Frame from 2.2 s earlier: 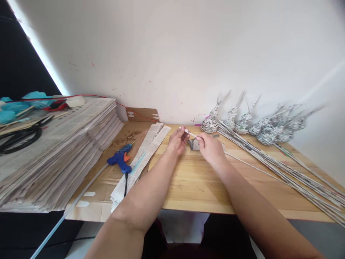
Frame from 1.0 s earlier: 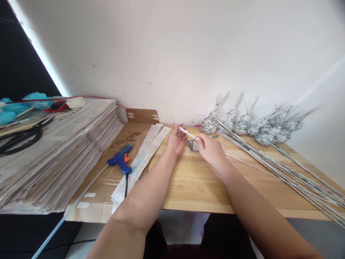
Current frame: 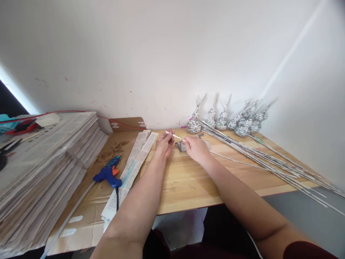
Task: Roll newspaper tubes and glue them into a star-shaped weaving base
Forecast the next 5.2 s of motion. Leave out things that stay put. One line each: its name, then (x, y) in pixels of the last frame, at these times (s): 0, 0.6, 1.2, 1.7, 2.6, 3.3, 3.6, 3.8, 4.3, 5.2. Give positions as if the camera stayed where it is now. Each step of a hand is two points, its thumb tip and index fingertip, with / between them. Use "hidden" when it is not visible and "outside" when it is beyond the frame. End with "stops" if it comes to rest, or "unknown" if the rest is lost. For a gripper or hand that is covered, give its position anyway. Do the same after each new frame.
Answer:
rolled newspaper tube: (210, 151) (211, 153) (259, 152) (249, 145) hidden hidden hidden hidden hidden hidden
long newspaper strip: (135, 163) (135, 163) (135, 163) (135, 163) (135, 163) (136, 168) (166, 140) (181, 141) (170, 165) (176, 163)
right hand: (184, 140)/(185, 144) (184, 140)/(184, 144) (224, 136)/(222, 138) (221, 130)/(219, 130) (146, 166)/(144, 165) (137, 161)/(132, 166) (167, 134)/(163, 133) (180, 142)/(178, 142) (177, 158)/(173, 156) (186, 136)/(185, 136)

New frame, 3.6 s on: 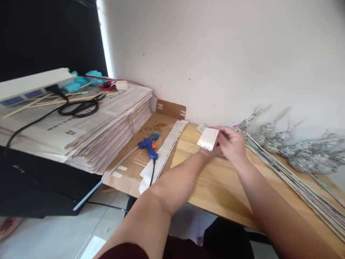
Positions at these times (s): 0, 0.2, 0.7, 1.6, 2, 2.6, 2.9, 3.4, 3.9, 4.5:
long newspaper strip: (208, 137) (221, 145) (202, 163) (206, 163) (207, 162) (192, 182) (194, 184) stops
left hand: (222, 132)/(222, 130) (225, 135)/(227, 138) (225, 137)/(221, 136) (231, 141)/(227, 142) (224, 136)/(218, 138) (221, 135)/(218, 138) (221, 135)/(218, 138) (221, 136)/(218, 138) (217, 131)/(214, 133) (217, 130)/(213, 133)
right hand: (217, 132)/(211, 130) (226, 146)/(223, 145) (217, 159)/(214, 156) (231, 142)/(228, 142) (230, 150)/(225, 147) (234, 148)/(221, 190) (223, 156)/(215, 179) (220, 173)/(205, 167) (213, 184)/(212, 193) (211, 179)/(199, 177)

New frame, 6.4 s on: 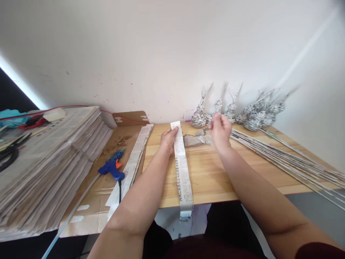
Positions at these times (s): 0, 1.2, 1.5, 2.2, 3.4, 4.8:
long newspaper strip: (184, 180) (186, 179) (188, 180) (191, 180) stops
crumpled grey cloth: (198, 140) (198, 140) (193, 135) (198, 136) (204, 129) (200, 133)
left hand: (180, 126)/(180, 128) (187, 129)/(187, 132) (187, 129)/(188, 131) (188, 133)/(190, 132) (192, 134)/(192, 135) (191, 135)/(192, 136)

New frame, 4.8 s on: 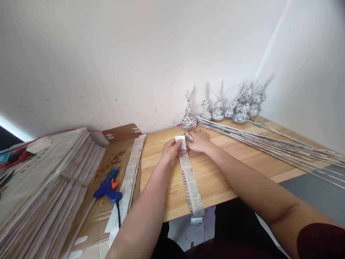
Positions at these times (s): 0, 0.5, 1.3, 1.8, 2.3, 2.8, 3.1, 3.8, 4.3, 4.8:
crumpled grey cloth: (189, 137) (189, 135) (189, 139) (189, 138) (188, 139) (184, 136) (179, 132) (174, 137) (175, 135) (172, 136)
right hand: (185, 141)/(187, 136) (187, 137)/(186, 137) (190, 132)/(189, 131) (187, 137)/(185, 136) (185, 143)/(177, 132) (183, 141)/(179, 141) (184, 138)/(178, 136) (186, 144)/(178, 137) (185, 144)/(179, 140) (183, 131)/(182, 134)

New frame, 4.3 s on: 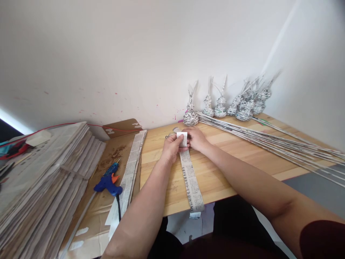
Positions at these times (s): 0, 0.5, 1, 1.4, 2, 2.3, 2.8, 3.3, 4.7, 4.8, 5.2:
right hand: (186, 141)/(180, 137) (184, 127)/(183, 131) (182, 132)/(181, 135) (181, 133)/(182, 134) (182, 133)/(181, 135) (182, 134)/(181, 135) (183, 133)/(184, 134) (182, 133)/(185, 134) stops

